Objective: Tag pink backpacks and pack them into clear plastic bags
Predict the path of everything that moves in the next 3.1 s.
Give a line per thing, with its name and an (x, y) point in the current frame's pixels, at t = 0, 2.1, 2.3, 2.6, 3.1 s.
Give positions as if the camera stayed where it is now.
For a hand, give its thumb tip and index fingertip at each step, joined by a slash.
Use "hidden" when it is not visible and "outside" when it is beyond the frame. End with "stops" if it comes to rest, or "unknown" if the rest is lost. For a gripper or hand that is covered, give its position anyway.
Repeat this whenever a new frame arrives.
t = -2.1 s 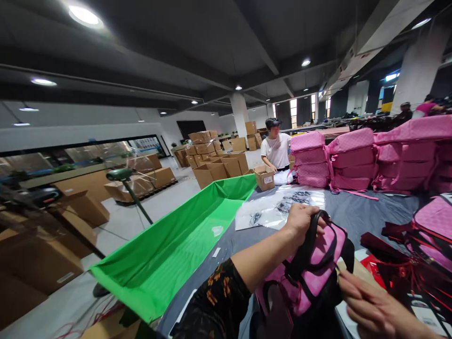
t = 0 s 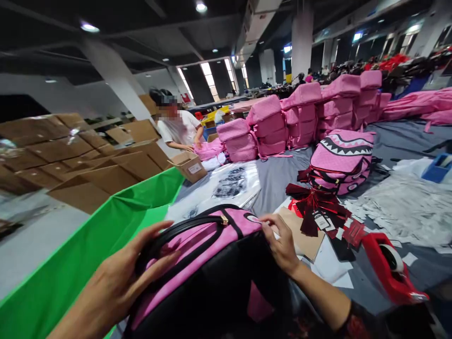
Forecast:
pink shark-mouth backpack: (208, 278) (173, 296) (186, 273) (148, 305) (184, 277)
translucent white plastic bag: hidden (176, 265) (193, 252) (161, 275) (191, 256)
left hand: (175, 253)/(174, 228) (80, 277)/(132, 269) (141, 260)/(132, 244) (152, 241)/(153, 232) (164, 251)/(176, 234)

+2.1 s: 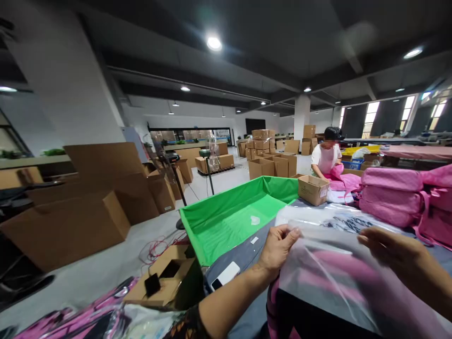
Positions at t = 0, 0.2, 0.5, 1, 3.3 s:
pink shark-mouth backpack: (332, 297) (322, 283) (313, 280) (335, 291) (345, 331)
translucent white plastic bag: (343, 278) (335, 274) (328, 271) (347, 282) (355, 297)
left hand: (307, 233)/(304, 244) (307, 243)/(297, 226) (334, 244)/(332, 237) (346, 261)/(341, 252) (319, 284)/(337, 269)

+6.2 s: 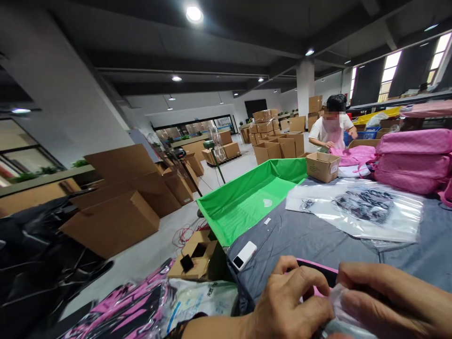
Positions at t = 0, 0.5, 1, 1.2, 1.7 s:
pink shark-mouth backpack: (321, 306) (334, 313) (381, 333) (379, 332) outside
translucent white plastic bag: (343, 315) (353, 319) (387, 327) (390, 334) outside
left hand: outside/(331, 317) (341, 309)/(337, 258) (363, 318)/(331, 298) outside/(322, 289) (408, 322)/(352, 323)
right hand: (347, 301)/(338, 289) (332, 292)/(347, 303) (404, 314)/(395, 312) (404, 313)/(405, 318) outside/(415, 327)

